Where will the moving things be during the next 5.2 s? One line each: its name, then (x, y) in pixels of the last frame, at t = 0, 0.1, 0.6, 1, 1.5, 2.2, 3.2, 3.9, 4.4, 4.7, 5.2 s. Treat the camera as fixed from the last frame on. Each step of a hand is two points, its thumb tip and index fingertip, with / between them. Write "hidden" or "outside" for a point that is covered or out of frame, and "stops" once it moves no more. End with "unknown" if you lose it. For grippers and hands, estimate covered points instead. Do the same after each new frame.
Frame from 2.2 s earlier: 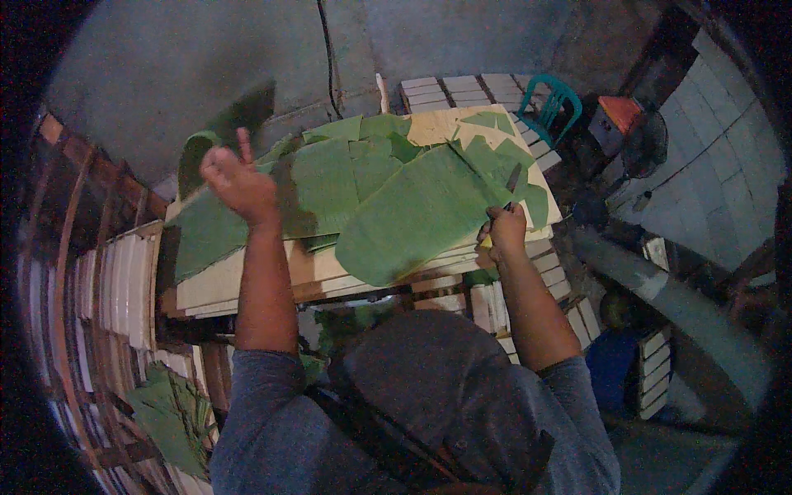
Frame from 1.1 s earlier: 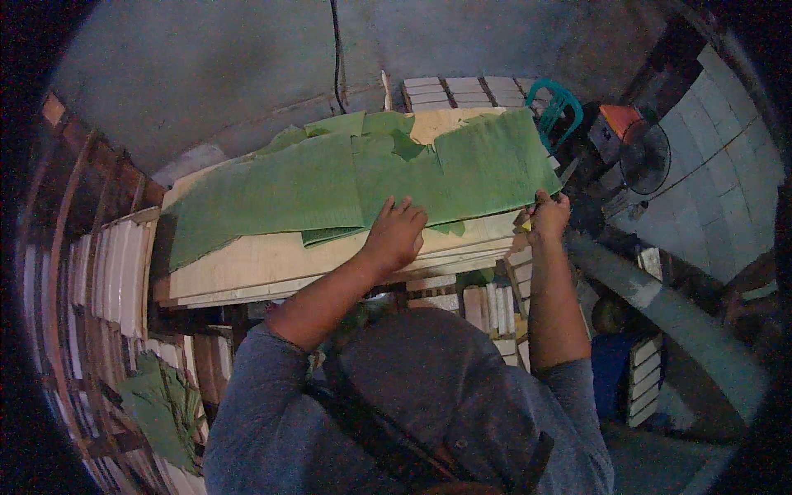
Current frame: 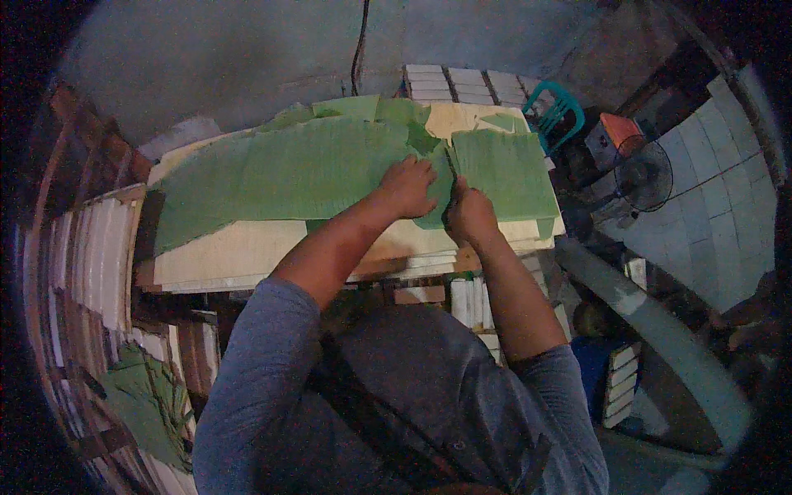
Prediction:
yellow-handled knife: (457, 177) (457, 181) (480, 266) (513, 205) (550, 212) (448, 185) (441, 199) (437, 192) (414, 198) (426, 199) (511, 224)
banana leaf sheets: (489, 176) (489, 177) (501, 178) (506, 169) (514, 132) (405, 145) (142, 402) stops
long banana leaf: (285, 173) (285, 173) (285, 173) (285, 173) (285, 173) (285, 173) (285, 173) (311, 174) (267, 179) (271, 181) (332, 173)
left hand: (429, 203)/(430, 178) (430, 203)/(427, 179) (430, 198)/(426, 179) (467, 188)/(464, 191) (482, 144)/(473, 133) (406, 169)/(410, 144) (156, 440)/(154, 460) (224, 179)/(223, 163) (242, 241)/(232, 205) (346, 223)/(342, 208) (428, 182)/(427, 175)
right hand: (454, 204)/(459, 188) (457, 212)/(462, 194) (484, 295)/(487, 268) (506, 207)/(506, 207) (543, 216)/(544, 209) (440, 167)/(433, 157) (431, 188)/(426, 176) (426, 213)/(437, 202) (405, 216)/(412, 215) (414, 217)/(419, 216) (499, 234)/(498, 228)

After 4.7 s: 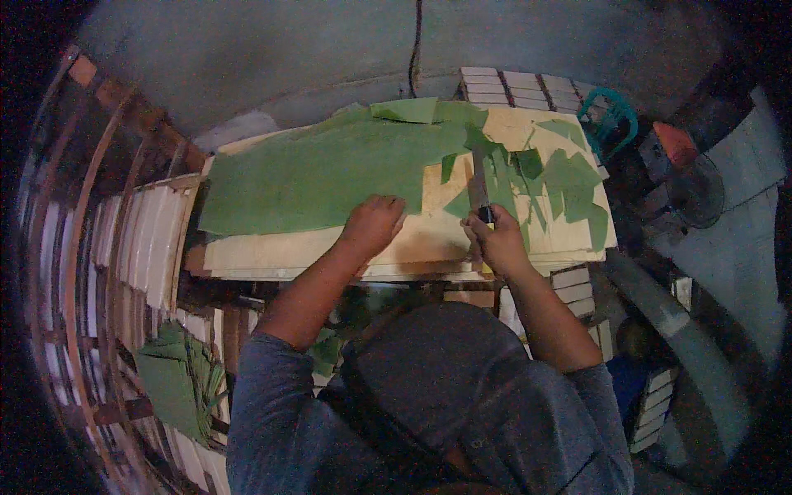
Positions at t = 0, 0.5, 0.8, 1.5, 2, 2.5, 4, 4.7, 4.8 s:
yellow-handled knife: (483, 203) (565, 234) (570, 243) (560, 209) (618, 208) (511, 168) (565, 205) (577, 186) (590, 183)
long banana leaf: (328, 177) (375, 172) (408, 180) (406, 183) (431, 176) (410, 170) (400, 169) (429, 143) (431, 164)
left hand: (401, 223)/(398, 207) (485, 186)/(484, 179) (522, 225)/(521, 215) (504, 232)/(506, 222) (487, 222)/(492, 210) (483, 207)/(482, 185) (471, 222)/(467, 215) (536, 184)/(539, 167) (538, 220)/(545, 202)
right hand: (470, 221)/(474, 219) (552, 243)/(551, 237) (560, 259)/(563, 251) (544, 213)/(551, 213) (611, 213)/(623, 209) (510, 189)/(514, 180) (561, 211)/(557, 208) (571, 193)/(576, 191) (571, 190)/(590, 188)

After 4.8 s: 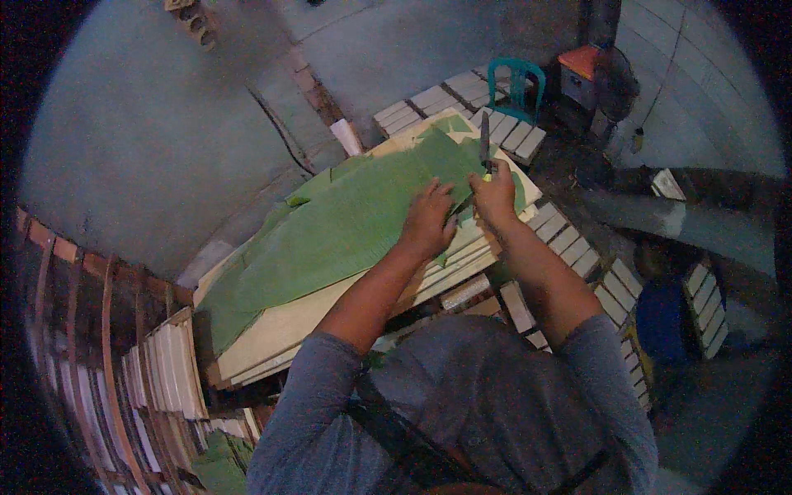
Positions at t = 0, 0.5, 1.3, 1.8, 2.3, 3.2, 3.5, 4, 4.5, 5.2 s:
yellow-handled knife: (485, 157) (533, 162) (400, 183) (456, 263) (464, 191) (506, 151) (522, 146) (460, 177) (406, 194) (458, 252)
long banana leaf: (353, 220) (376, 209) (332, 234) (337, 236) (303, 240) (407, 192) (419, 194) (401, 204) (383, 217) (370, 218)
left hand: (453, 217)/(450, 199) (413, 243)/(407, 228) (394, 234)/(387, 213) (398, 246)/(392, 223) (326, 227)/(325, 224) (401, 237)/(400, 225) (404, 242)/(405, 235) (390, 237)/(385, 218) (392, 238)/(383, 214) (387, 257)/(384, 249)
right hand: (470, 175)/(489, 161) (516, 164)/(533, 154) (402, 201)/(407, 195) (471, 292)/(466, 266) (459, 197)/(459, 194) (490, 167)/(511, 146) (506, 156)/(531, 140) (461, 191)/(462, 172) (411, 210)/(414, 201) (470, 269)/(464, 253)

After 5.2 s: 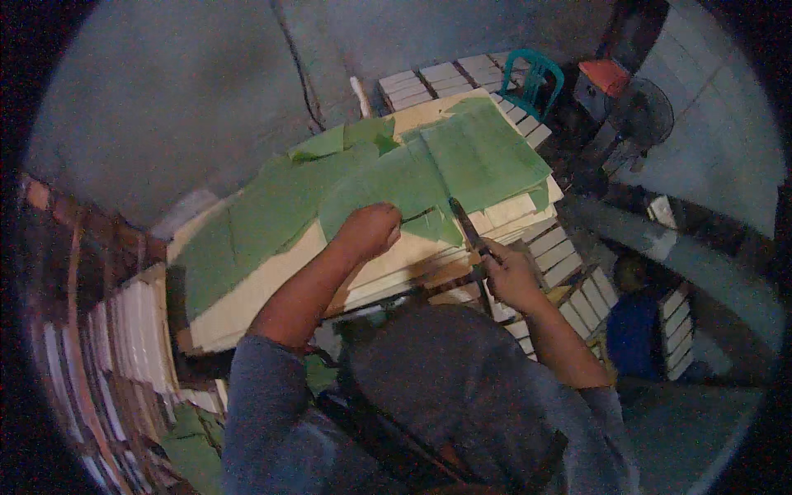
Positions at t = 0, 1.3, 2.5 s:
yellow-handled knife: (475, 239) (517, 216) (595, 285)
long banana leaf: (381, 188) (420, 140) hidden
left hand: (395, 233)/(392, 223) (418, 116)/(412, 107) (485, 191)/(483, 173)
right hand: (486, 259)/(480, 241) (524, 223)/(509, 216) (599, 294)/(592, 288)

